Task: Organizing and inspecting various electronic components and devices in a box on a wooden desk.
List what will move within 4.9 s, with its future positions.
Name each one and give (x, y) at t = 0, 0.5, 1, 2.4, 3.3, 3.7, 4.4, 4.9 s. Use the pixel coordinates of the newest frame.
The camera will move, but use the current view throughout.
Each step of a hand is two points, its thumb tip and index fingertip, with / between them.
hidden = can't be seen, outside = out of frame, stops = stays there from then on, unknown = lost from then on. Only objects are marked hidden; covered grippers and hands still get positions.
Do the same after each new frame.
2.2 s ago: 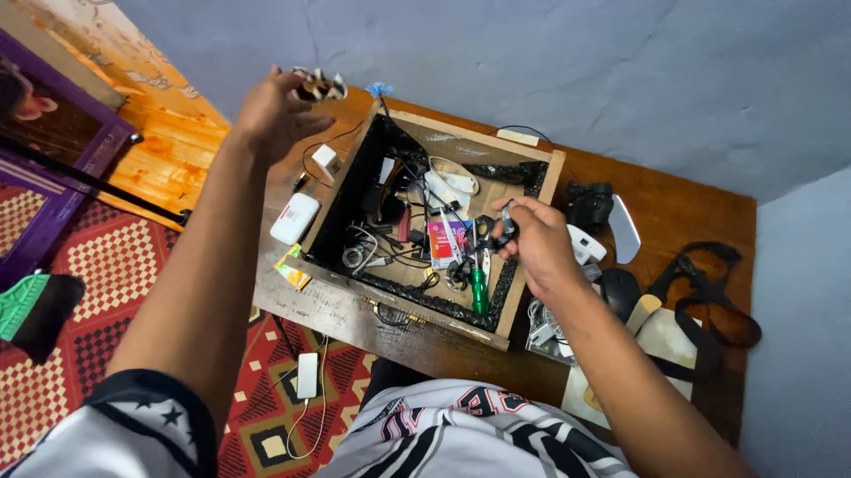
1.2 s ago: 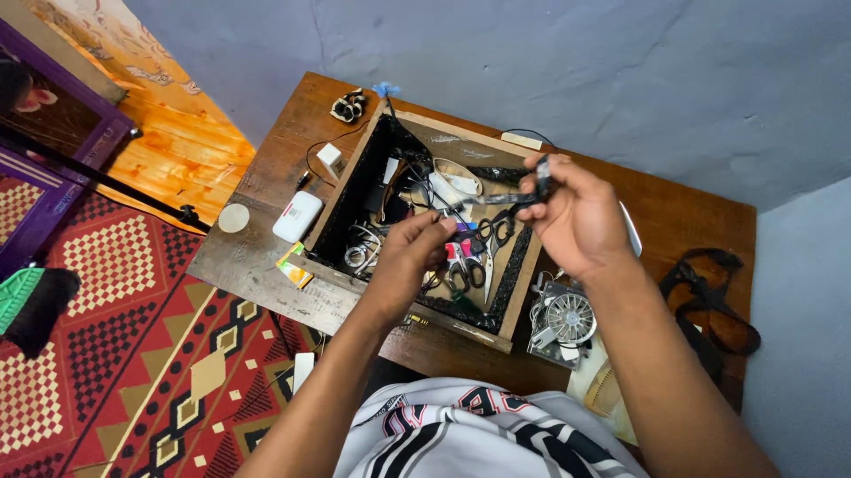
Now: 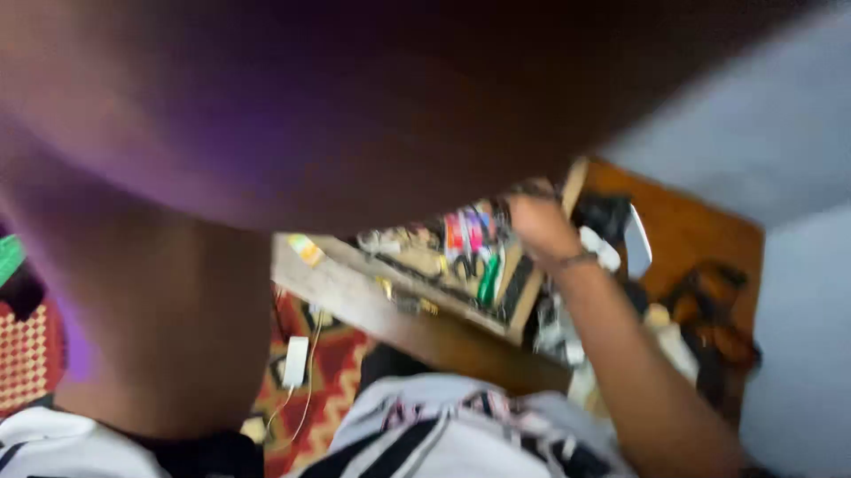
black plastic mount head: (601, 215) (601, 215) (601, 215) (601, 215) (632, 154) (535, 144) (470, 164) (478, 164)
bolt with black knob: hidden (468, 222) (475, 229) (603, 213) hidden hidden (517, 157) (516, 160)
right hand: (492, 202)/(484, 207) (468, 223)/(472, 219) (474, 242)/(478, 221) (572, 211)/(577, 205) (627, 175)/(632, 202) (546, 167)/(539, 174) (519, 174)/(522, 150) (519, 166)/(522, 147)

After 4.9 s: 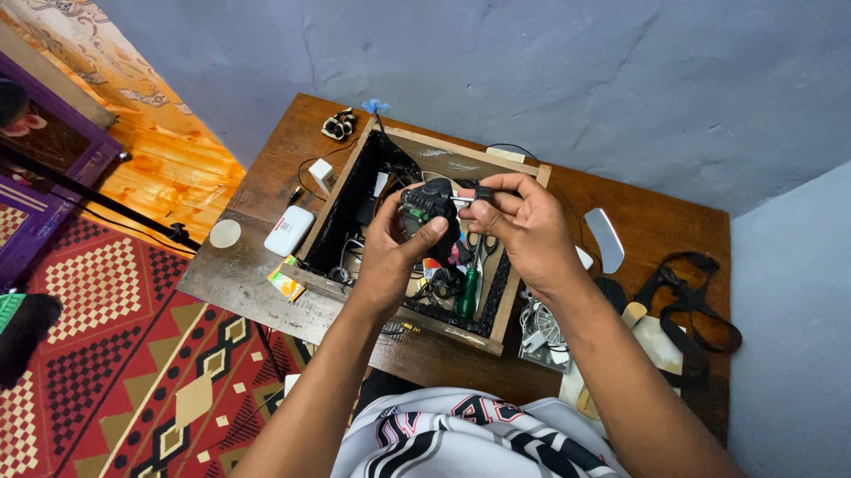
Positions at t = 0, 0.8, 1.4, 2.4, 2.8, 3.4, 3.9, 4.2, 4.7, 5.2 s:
black plastic mount head: (428, 210) (401, 215) (419, 221) (414, 199) (425, 198) (412, 225) (405, 233) (408, 208) (413, 202) (423, 207)
bolt with black knob: (476, 198) (459, 212) (461, 226) (468, 196) (476, 193) (451, 227) (442, 233) (448, 226) (455, 222) (469, 219)
left hand: (445, 223)/(429, 190) (350, 200)/(404, 193) (374, 203)/(423, 199) (367, 184)/(418, 174) (379, 187)/(426, 179) (369, 213)/(415, 205) (359, 222)/(403, 214) (374, 207)/(397, 194) (382, 203)/(398, 173) (399, 224)/(406, 164)
right hand: (479, 203)/(481, 185) (452, 227)/(463, 203) (439, 234)/(464, 215) (456, 209)/(479, 191) (462, 208)/(481, 190) (442, 245)/(458, 217) (440, 252)/(448, 231) (451, 234)/(452, 230) (466, 217)/(444, 234) (480, 210)/(448, 233)

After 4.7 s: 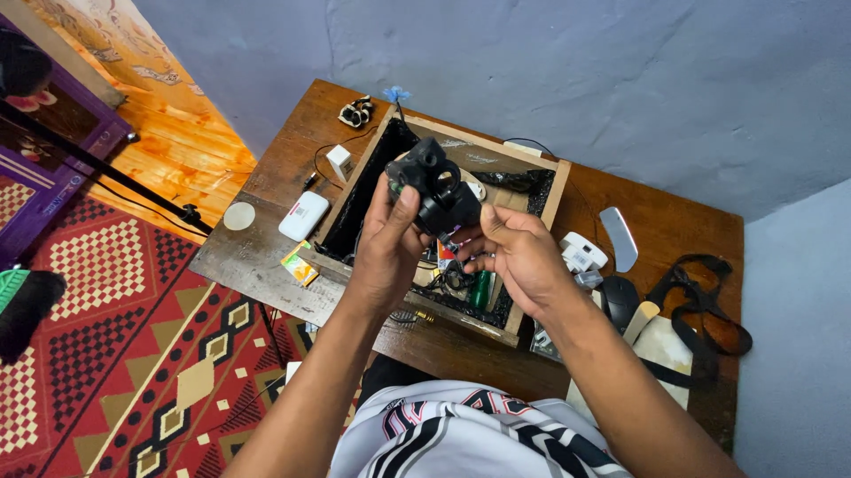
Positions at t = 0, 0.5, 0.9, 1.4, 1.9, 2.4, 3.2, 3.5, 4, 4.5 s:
black plastic mount head: (433, 189) (445, 193) (452, 200) (450, 166) (472, 162) (470, 160) (412, 291) (396, 306) (376, 283) (376, 277)
bolt with black knob: (472, 212) (486, 209) (502, 201) (529, 183) (562, 182) (561, 177) (453, 297) (430, 304) (411, 278) (410, 268)
pink and purple card packet: (458, 241) (458, 241) (458, 241) (458, 241) (458, 241) (458, 241) (458, 241) (458, 241) (458, 241) (402, 232)
left hand: (404, 188)/(419, 159) (420, 209)/(428, 151) (413, 239)/(410, 163) (464, 199)/(426, 99) (472, 177)/(453, 70) (469, 174)/(454, 78) (408, 306)/(413, 272) (391, 324)/(399, 304) (374, 301)/(382, 283) (374, 293)/(382, 276)
right hand: (483, 208)/(460, 224) (498, 201)/(464, 223) (519, 197)/(492, 206) (529, 201)/(519, 162) (591, 187)/(535, 172) (592, 181)/(532, 175) (463, 287)/(450, 297) (445, 290)/(435, 307) (433, 268)/(470, 239) (409, 270)/(407, 258)

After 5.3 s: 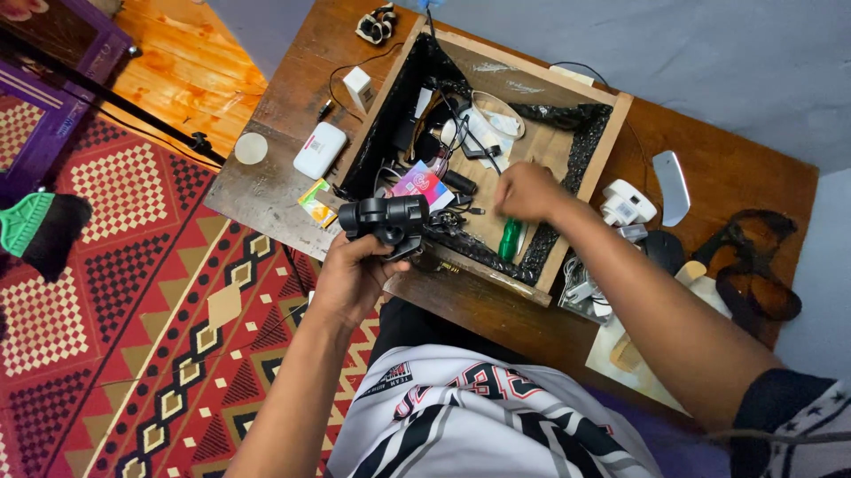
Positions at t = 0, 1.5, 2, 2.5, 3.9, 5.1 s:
black plastic mount head: (384, 222) (454, 190) (491, 168) (504, 164) (494, 166) (506, 218)
bolt with black knob: (422, 208) (511, 189) (573, 214) (584, 210) (618, 219) hidden
left hand: (382, 243)/(387, 223) (452, 207)/(462, 167) (488, 223)/(507, 86) (501, 215)/(530, 85) (496, 207)/(516, 84) (482, 258)/(552, 175)
right hand: (503, 203)/(511, 196) (565, 164)/(547, 162) (574, 224)/(557, 159) (619, 142)/(592, 133) (613, 141)/(597, 149) (562, 265)/(545, 243)

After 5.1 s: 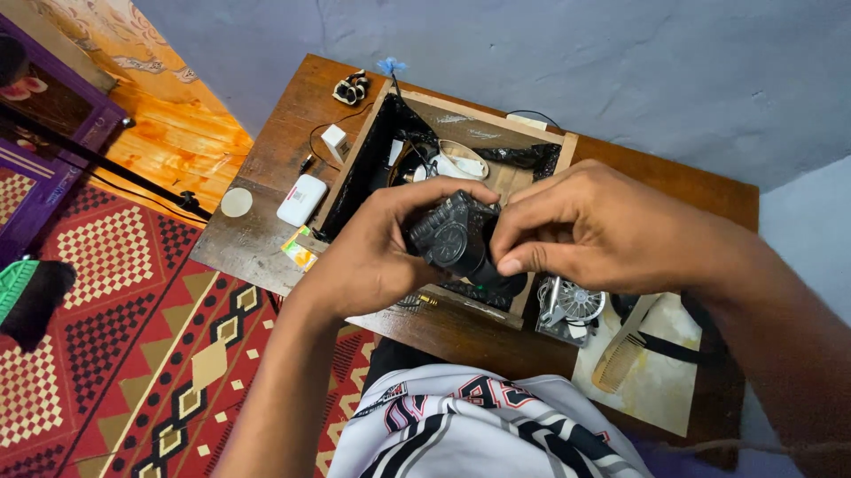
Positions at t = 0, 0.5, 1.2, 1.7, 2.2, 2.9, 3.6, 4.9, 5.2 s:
black plastic mount head: (459, 239) (455, 233) (446, 220) (454, 222) (453, 232) (464, 244) (464, 195) (463, 209) (465, 208)
left hand: (442, 276)/(493, 200) (440, 270)/(479, 199) (436, 257)/(461, 186) (450, 252)/(489, 180) (435, 265)/(490, 202) (441, 266)/(489, 205) (459, 234)/(503, 148) (437, 241)/(502, 170) (441, 241)/(500, 167)
right hand: (507, 275)/(493, 259) (526, 256)/(497, 254) (500, 258)/(489, 246) (516, 260)/(495, 257) (513, 277)/(503, 269) (508, 280)/(496, 274) (524, 240)/(530, 223) (510, 263)/(505, 244) (511, 261)/(512, 243)

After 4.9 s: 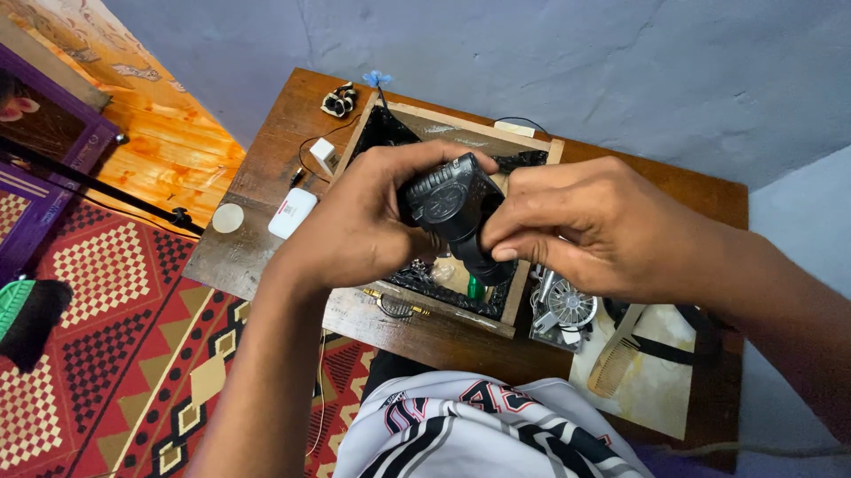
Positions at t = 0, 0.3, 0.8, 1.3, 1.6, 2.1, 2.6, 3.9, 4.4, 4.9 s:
black plastic mount head: (455, 212) (457, 211) (456, 217) (458, 220) (458, 220) (464, 218) (467, 207) (452, 152) (465, 160) (457, 158)
bolt with black knob: hidden hidden hidden hidden hidden hidden (566, 266) (536, 179) (551, 197) (537, 181)
left hand: (430, 245)/(491, 173) (435, 244)/(490, 170) (435, 244)/(492, 181) (448, 249)/(498, 186) (438, 249)/(496, 185) (435, 246)/(498, 188) (448, 245)/(494, 172) (480, 191)/(451, 93) (484, 201)/(460, 100) (482, 202)/(457, 98)
right hand: (502, 264)/(496, 246) (502, 262)/(503, 245) (507, 261)/(492, 248) (516, 261)/(509, 257) (514, 264)/(514, 257) (517, 258)/(502, 247) (520, 235)/(534, 229) (552, 190)/(529, 149) (598, 145)/(530, 159) (596, 153)/(533, 156)

